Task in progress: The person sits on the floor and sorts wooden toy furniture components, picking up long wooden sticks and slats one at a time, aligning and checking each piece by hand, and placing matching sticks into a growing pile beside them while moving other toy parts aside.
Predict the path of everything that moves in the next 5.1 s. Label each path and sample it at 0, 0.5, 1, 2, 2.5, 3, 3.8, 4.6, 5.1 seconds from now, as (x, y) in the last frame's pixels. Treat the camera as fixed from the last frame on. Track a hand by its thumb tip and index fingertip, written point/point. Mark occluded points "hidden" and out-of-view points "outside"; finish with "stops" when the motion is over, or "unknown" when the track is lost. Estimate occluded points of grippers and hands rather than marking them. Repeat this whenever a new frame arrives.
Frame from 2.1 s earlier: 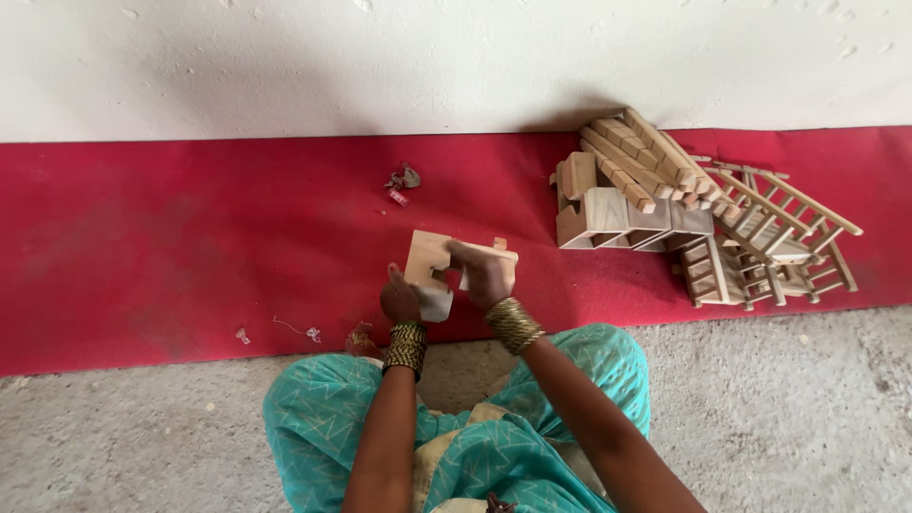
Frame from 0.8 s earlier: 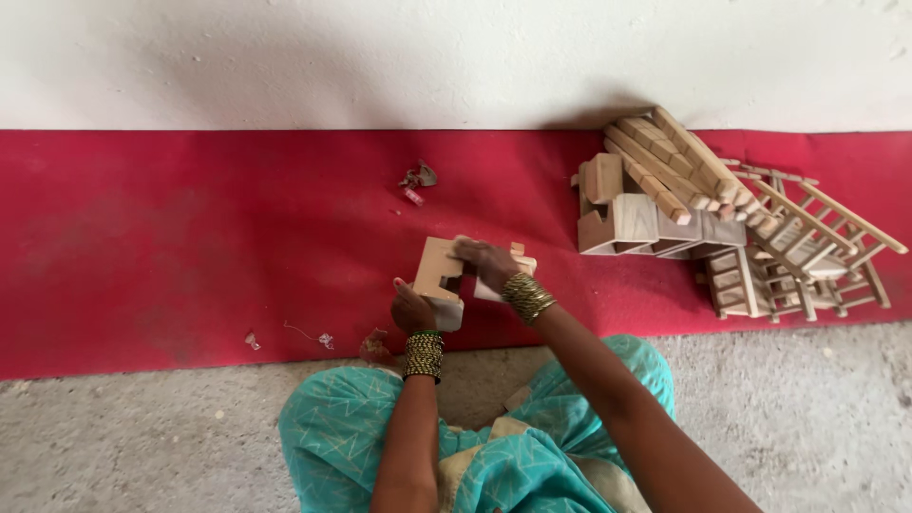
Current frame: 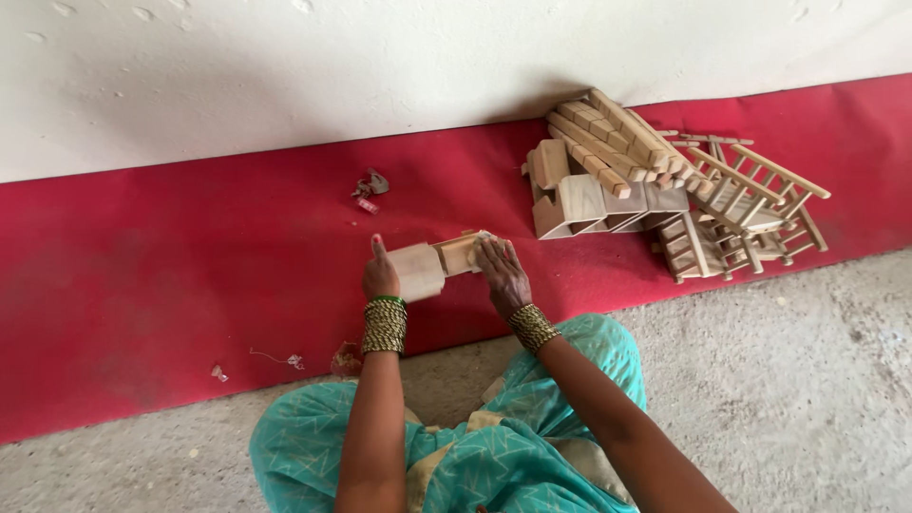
wooden toy truck: (435, 264) (424, 263) (427, 260) (436, 290) (443, 296) (440, 294) (441, 284) (425, 259) (424, 253)
small reddish sandpaper piece: (483, 245) (469, 226) (480, 225) hidden hidden hidden (508, 251) (492, 245) (498, 248)
left hand: (377, 227)/(396, 271) (367, 222)/(384, 262) (366, 222)/(383, 266) (400, 289)/(407, 308) (404, 307)/(417, 325) (403, 305)/(417, 320) (393, 279)/(402, 298) (386, 213)/(390, 245) (375, 203)/(377, 236)
right hand: (493, 264)/(473, 235) (473, 247)/(466, 218) (489, 225)/(479, 214) (465, 260)/(467, 262) (451, 283)/(436, 277) (468, 280)/(447, 277) (502, 240)/(499, 233) (490, 233)/(486, 222) (454, 265)/(449, 242)

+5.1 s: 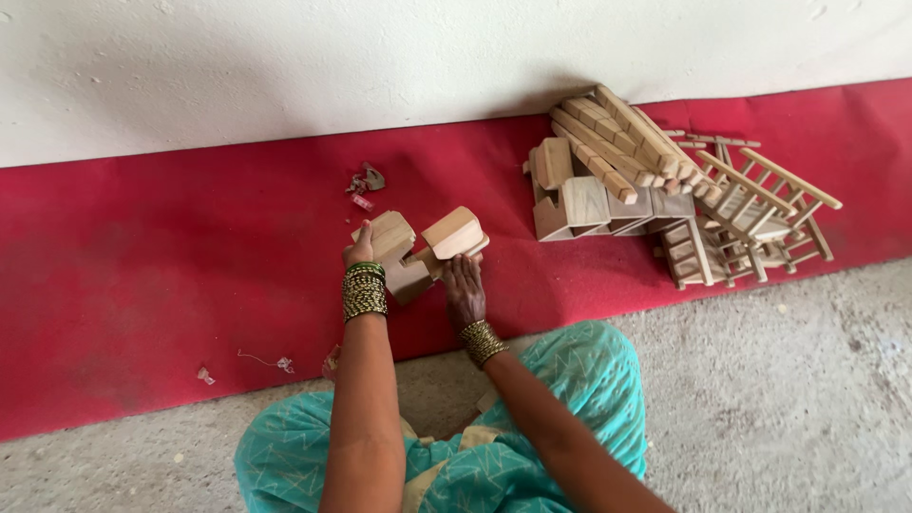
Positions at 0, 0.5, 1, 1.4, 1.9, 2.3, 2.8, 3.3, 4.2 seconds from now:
wooden toy truck: (420, 255) (419, 252) (408, 235) (408, 247) (434, 251) (430, 246) (431, 248) (405, 261) (392, 275)
small reddish sandpaper piece: (498, 251) (504, 253) (479, 284) (478, 287) (478, 292) (470, 275) (469, 274) (469, 283) (494, 292)
left hand: (371, 202)/(372, 235) (368, 202)/(376, 232) (400, 255)/(405, 246) (463, 246)/(471, 244) (438, 201)/(423, 228) (419, 184)/(400, 220) (417, 184)/(398, 221) (374, 198)/(374, 237) (354, 229)/(363, 253)
right hand: (451, 268)/(447, 245) (511, 254)/(494, 240) (480, 278)/(471, 268) (459, 296)/(457, 290) (483, 284)/(476, 280) (469, 288)/(456, 276) (484, 286)/(467, 280) (469, 274)/(465, 263) (500, 278)/(491, 270)

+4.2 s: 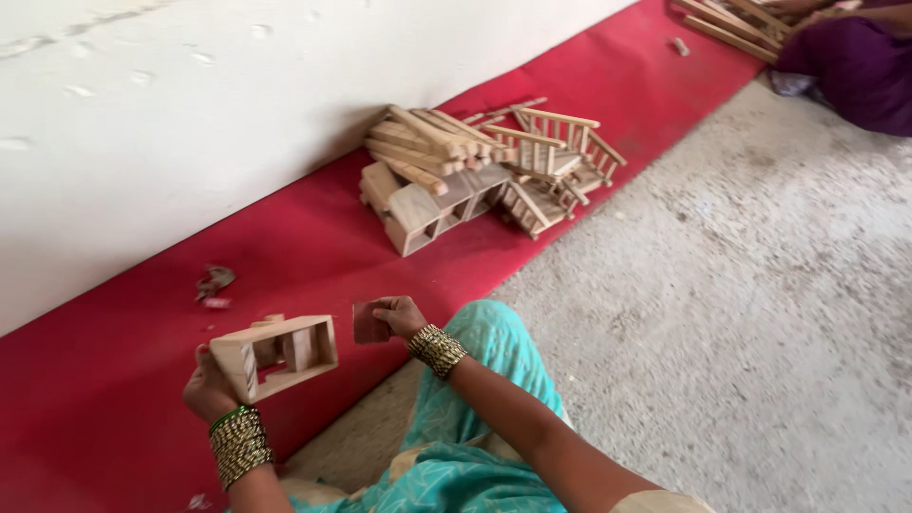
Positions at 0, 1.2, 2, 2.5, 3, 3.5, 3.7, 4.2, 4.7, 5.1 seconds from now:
wooden toy truck: (271, 355) (332, 275) (370, 226) (331, 249) (331, 249) (341, 245) (349, 235) (352, 205) (359, 212) (359, 212)
small reddish sandpaper piece: (370, 322) (406, 302) (426, 287) (426, 285) (422, 293) (417, 292) (418, 292) (422, 291) (419, 293) (413, 294)
long grooved wooden stick: (422, 130) (422, 130) (422, 130) (422, 130) (422, 130) (422, 130) (422, 130) (422, 130) (423, 129) (354, 116)
left hand: (197, 334)/(225, 350) (351, 257)/(335, 272) (385, 214)/(374, 227) (454, 165)/(453, 125) (312, 261)/(275, 269) (338, 251)/(291, 238) (354, 243)/(309, 223) (376, 201)/(346, 189) (435, 149)/(452, 126) (371, 111)/(357, 91)
right hand: (369, 307)/(360, 304) (410, 289)/(403, 281) (436, 280)/(433, 273) (436, 278)/(431, 270) (429, 284)/(424, 275) (424, 283)/(419, 275) (425, 284)/(420, 275) (429, 284)/(425, 275) (425, 284)/(419, 276) (417, 282)/(411, 275)

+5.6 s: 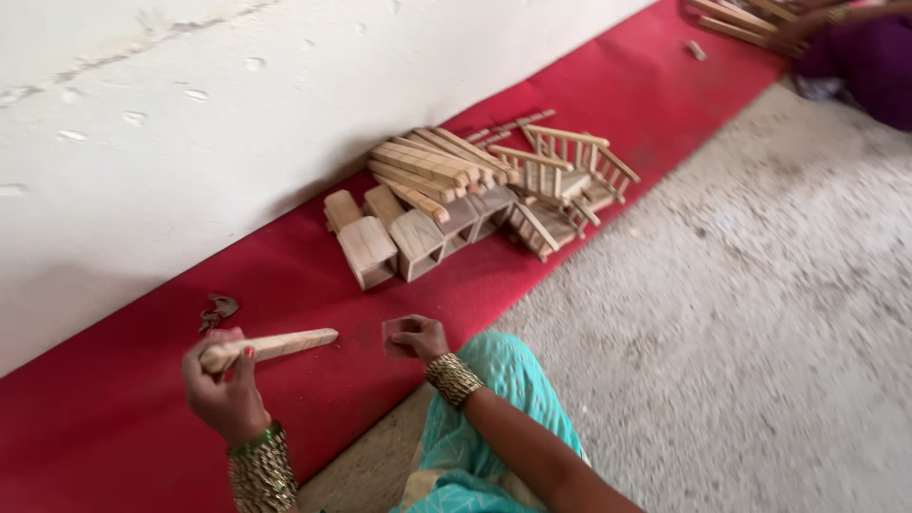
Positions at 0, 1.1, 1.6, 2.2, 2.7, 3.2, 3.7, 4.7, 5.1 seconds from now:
small reddish sandpaper piece: (399, 338) (319, 339) (225, 391) hidden hidden (356, 350) (379, 309) hidden hidden
long grooved wooden stick: (271, 348) (240, 386) (245, 387) (245, 403) (254, 407) (264, 397) (66, 419) (38, 509) (38, 509)
left hand: (242, 339)/(217, 338) (166, 417)/(162, 396) (173, 433)/(170, 424) (140, 435)/(149, 428) (131, 451)/(180, 429) (173, 416)/(184, 408) outside/(69, 493) (101, 508)/(111, 494) (118, 480)/(118, 466)
right hand: (393, 333)/(392, 321) (334, 330)/(307, 322) (257, 416)/(221, 400) (272, 408)/(244, 399) (277, 410)/(250, 409) (369, 347)/(344, 336) (385, 307)/(375, 295) (446, 182)/(454, 177) (435, 177)/(435, 178)

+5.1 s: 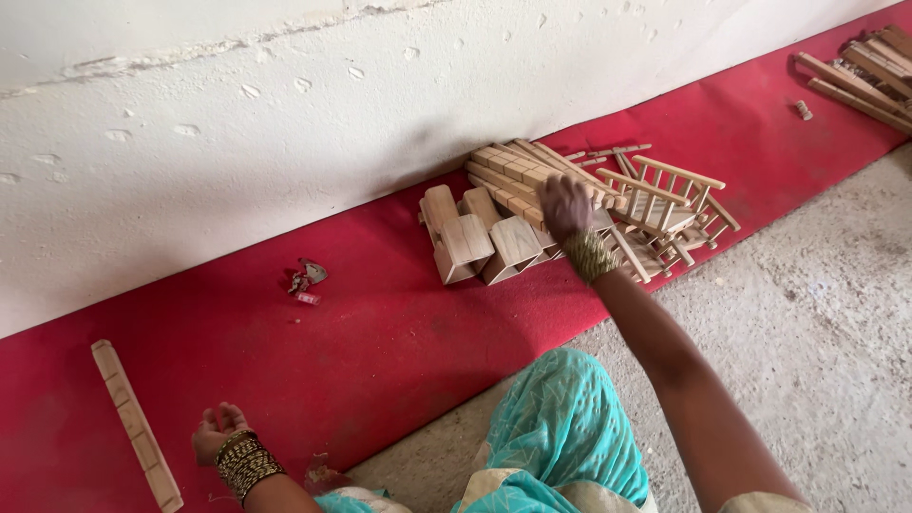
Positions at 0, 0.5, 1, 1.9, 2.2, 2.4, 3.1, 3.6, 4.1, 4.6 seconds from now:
small reddish sandpaper piece: hidden hidden hidden hidden hidden hidden hidden (424, 365) (416, 379) (411, 386)
long grooved wooden stick: (512, 187) (515, 181) (413, 283) (365, 358) (370, 357) (367, 361) (366, 371) (358, 372) (374, 367) (389, 362)
left hand: (202, 416)/(204, 403) (216, 393)/(197, 391) (394, 341)/(356, 315) (291, 344)/(304, 312) (297, 336)/(305, 307) (297, 345)/(296, 327) (287, 346)/(287, 339) (257, 355)/(264, 350) (305, 338)/(312, 336) (329, 325)/(340, 322)
right hand: (545, 189)/(545, 190) (532, 161)/(534, 157) (451, 235)/(439, 228) (361, 345)/(346, 323) (345, 366)/(335, 333) (371, 359)/(362, 338) (394, 339)/(376, 356) (425, 309)/(421, 313) (419, 347)/(423, 342) (414, 372)/(433, 355)

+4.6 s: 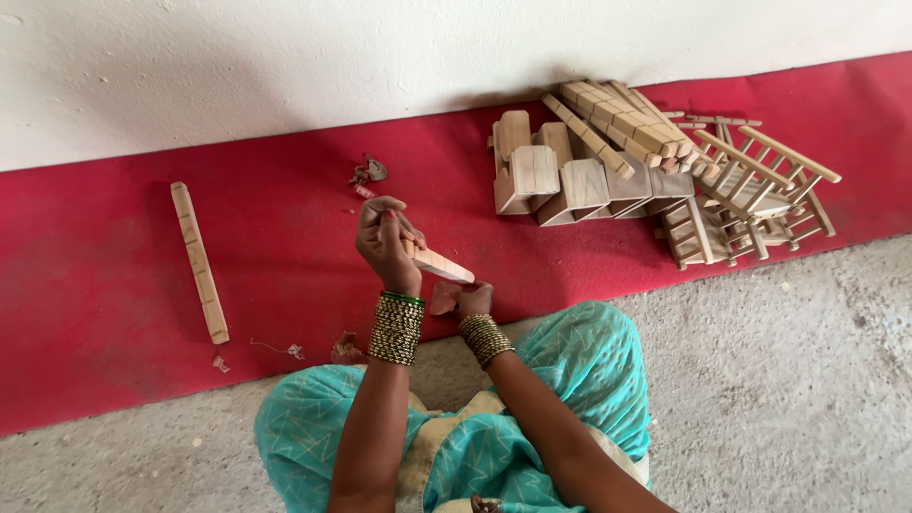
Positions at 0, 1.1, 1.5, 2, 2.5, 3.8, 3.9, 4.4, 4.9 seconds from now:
small reddish sandpaper piece: (445, 298) hidden hidden (448, 281) (462, 283) (435, 213) (441, 227) (428, 197) hidden
long grooved wooden stick: (435, 264) (433, 270) (424, 274) (417, 281) (419, 275) (409, 184) (406, 188) (410, 171) (432, 183)
left hand: (390, 211)/(401, 209) (374, 213)/(379, 206) (320, 237)/(362, 222) (345, 231)/(374, 236) (332, 224)/(369, 237) (391, 131)/(376, 114) (374, 121)/(356, 109) (361, 91)/(386, 106) (402, 87)/(399, 76)
right hand: (449, 286)/(470, 277) (436, 275)/(427, 256) (442, 278)/(429, 258) (457, 282)/(442, 264) (471, 284)/(458, 265) (440, 212)/(434, 183) (441, 222)/(432, 207) (431, 202)/(425, 170) (449, 140)/(441, 113)

